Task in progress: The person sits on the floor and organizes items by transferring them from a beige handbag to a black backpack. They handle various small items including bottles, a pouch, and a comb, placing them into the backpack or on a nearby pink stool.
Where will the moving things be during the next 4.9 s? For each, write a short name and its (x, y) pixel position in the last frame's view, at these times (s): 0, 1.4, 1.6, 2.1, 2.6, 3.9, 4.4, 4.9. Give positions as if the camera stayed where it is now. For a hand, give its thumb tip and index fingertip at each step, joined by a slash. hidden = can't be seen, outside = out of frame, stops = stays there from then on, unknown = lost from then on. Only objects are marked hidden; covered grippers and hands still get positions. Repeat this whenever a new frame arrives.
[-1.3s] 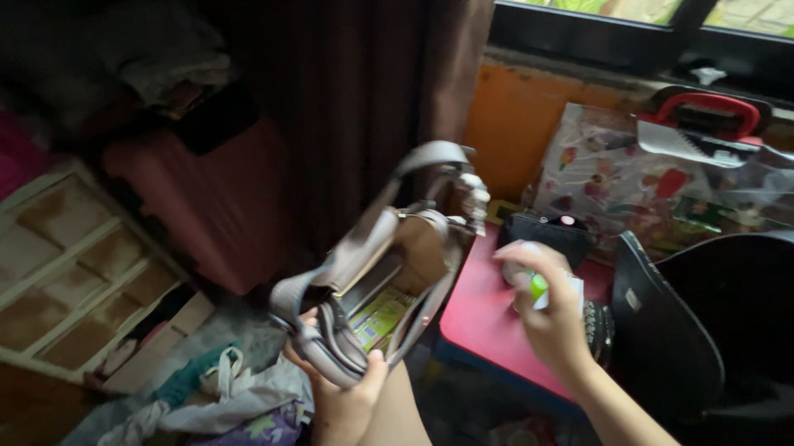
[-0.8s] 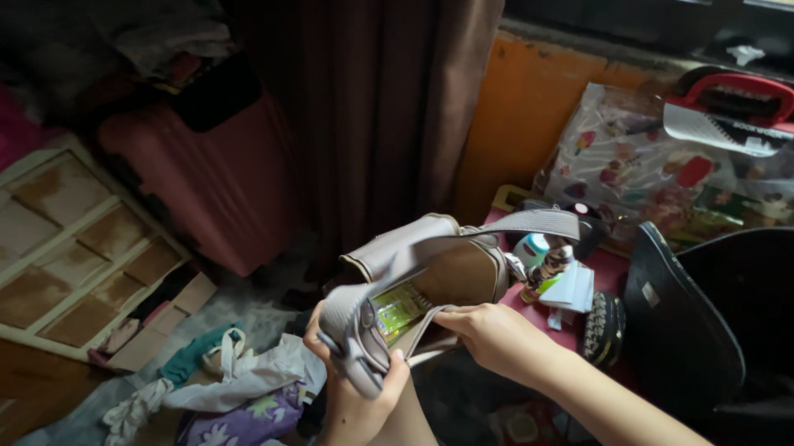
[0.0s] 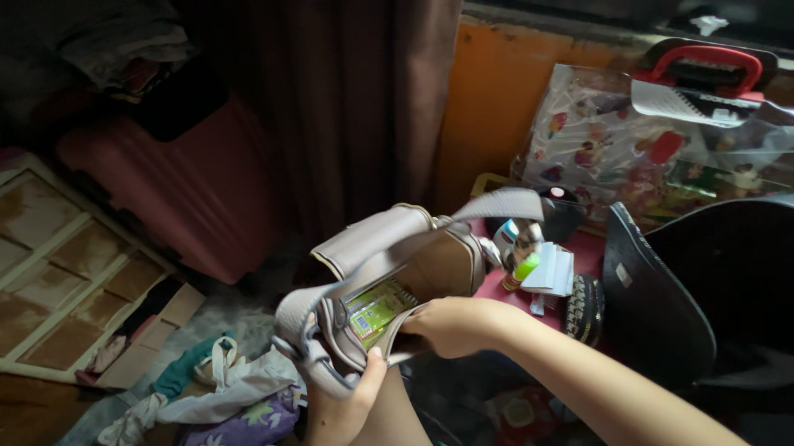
beige handbag: (395, 295) (386, 287) (393, 291) (362, 281) (380, 288) (389, 298) (396, 297) (398, 289)
dark hair clips: hidden (486, 287) (490, 281) (505, 298) (517, 309) stops
left hand: (378, 356)/(344, 324) (389, 346)/(343, 321) (386, 346)/(320, 320) (359, 332)/(301, 303) (373, 342)/(319, 309) (364, 357)/(293, 318) (365, 352)/(301, 313) (373, 358)/(322, 313)
right hand: (430, 344)/(400, 336) (499, 297)/(504, 297) (499, 290)/(506, 292) (507, 291)/(517, 283) (449, 337)/(418, 328) (450, 372)/(421, 356) (427, 337)/(417, 322) (404, 344)/(351, 292)

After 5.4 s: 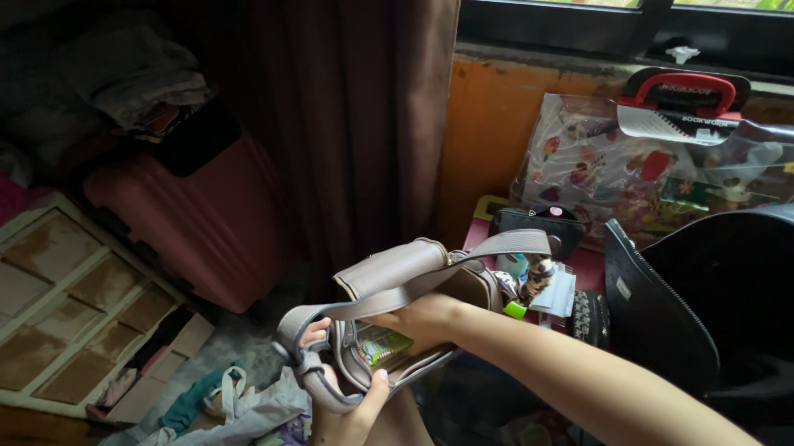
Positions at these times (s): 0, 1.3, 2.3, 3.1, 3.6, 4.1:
beige handbag: (403, 316) (373, 319) (368, 304) (352, 303) (376, 324) (373, 333)
green packet and grey comb bundle: (383, 343) (417, 298) (557, 287) (530, 278) (553, 304) (553, 304)
left hand: (381, 377)/(339, 337) (354, 340)/(295, 307) (340, 336)/(342, 338) (338, 342)/(308, 313) (347, 357)/(289, 321) (351, 361)/(289, 330)
right hand: (411, 353)/(354, 311) (425, 327)/(381, 249) (539, 282)/(581, 243) (503, 288)/(537, 255) (389, 320)/(388, 305) (336, 331)/(341, 325)

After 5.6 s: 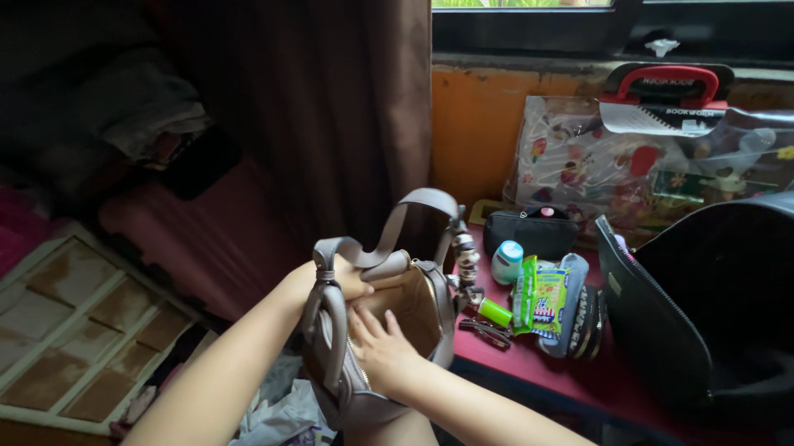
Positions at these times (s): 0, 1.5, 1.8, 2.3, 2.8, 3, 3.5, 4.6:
beige handbag: (385, 332) (398, 361) (393, 364) (389, 356) (390, 345) (389, 342) (384, 334) (438, 332)
left hand: (367, 291)/(370, 275) (352, 307)/(361, 296) (346, 313)/(357, 293) (349, 312)/(359, 292) (368, 293)/(363, 289) (369, 292)/(365, 287) (368, 282)/(366, 279) (436, 276)/(427, 274)
right hand: (358, 371)/(338, 327) (418, 377)/(386, 345) (411, 370)/(380, 350) (410, 371)/(378, 345) (412, 366)/(379, 332) (398, 353)/(381, 333) (381, 308)/(371, 302) (431, 304)/(431, 301)

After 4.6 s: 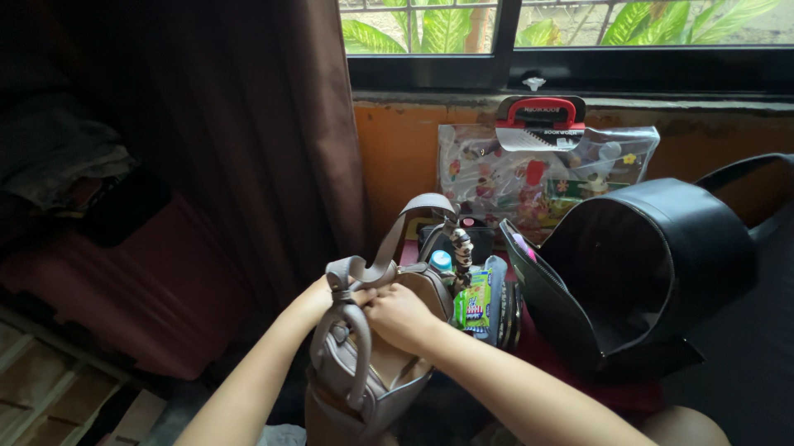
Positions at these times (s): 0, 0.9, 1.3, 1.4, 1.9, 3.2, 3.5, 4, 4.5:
beige handbag: (382, 347) (398, 314) stops
black backpack: (639, 275) (645, 270) (619, 267) (620, 266) (615, 267) (618, 272) (626, 269) (621, 268) (615, 268)
thin bluish-grey cards: hidden (614, 235) (601, 279) (606, 274) hidden hidden hidden (604, 222) (590, 238)
left hand: (375, 294)/(368, 294) (612, 201)/(603, 180) (604, 251)/(586, 251) (599, 248)/(579, 252) (572, 231)/(556, 233) (582, 235)/(565, 235) (572, 222)/(567, 230) (564, 247)/(563, 242) (577, 285)/(582, 272)
right hand: (372, 321)/(373, 318) (610, 262)/(607, 248) (596, 294)/(593, 288) (599, 285)/(594, 278) (595, 261)/(575, 257) (619, 281)/(593, 283) (585, 235)/(557, 236) (612, 241)/(613, 233) (590, 244)/(599, 245)

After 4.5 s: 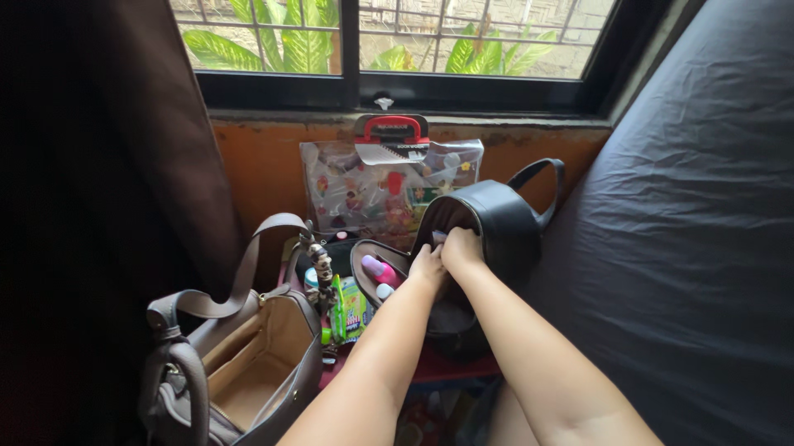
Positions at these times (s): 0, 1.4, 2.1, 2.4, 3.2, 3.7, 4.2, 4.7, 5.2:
left hand: (441, 280)/(444, 268) (426, 282)/(434, 269) (456, 304)/(445, 284) (472, 286)/(469, 283) (419, 254)/(417, 250) (379, 254)/(375, 245) (431, 303)/(429, 292) (360, 294)/(347, 277) (137, 308)/(139, 280)
right hand: (444, 243)/(452, 243) (447, 258)/(446, 261) (510, 309)/(502, 305) (494, 315)/(501, 303) (495, 340)/(494, 326) (522, 298)/(533, 298) (509, 261)/(512, 261) (469, 290)/(468, 285) (305, 254)/(311, 221)

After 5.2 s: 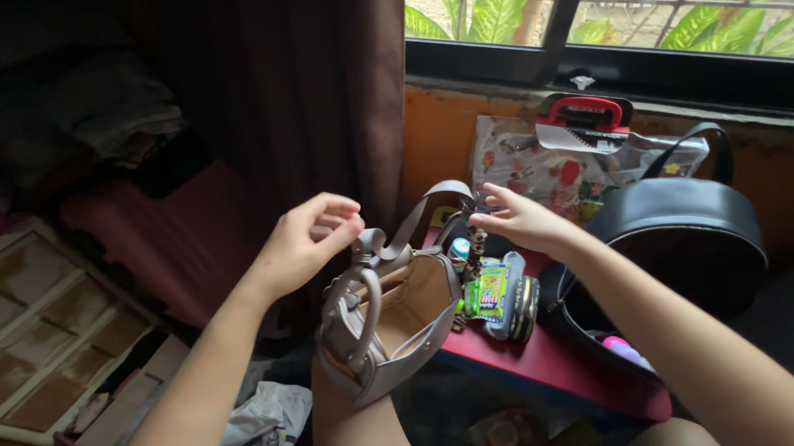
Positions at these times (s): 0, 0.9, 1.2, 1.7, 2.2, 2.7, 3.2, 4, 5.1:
beige handbag: (391, 316) (459, 245) outside outside outside outside outside hidden hidden
small black pouch: (486, 242) (486, 242) (486, 242) (486, 242) (486, 242) (486, 242) (486, 242) (486, 242) (466, 230)
left hand: (356, 226)/(356, 205) (360, 105)/(353, 142) outside/(670, 0) outside outside outside outside (645, 286)/(650, 230) (402, 242)/(383, 217)
right hand: (475, 220)/(482, 190) (621, 131)/(606, 113) outside outside outside outside outside (776, 286)/outside (479, 245)/(466, 208)

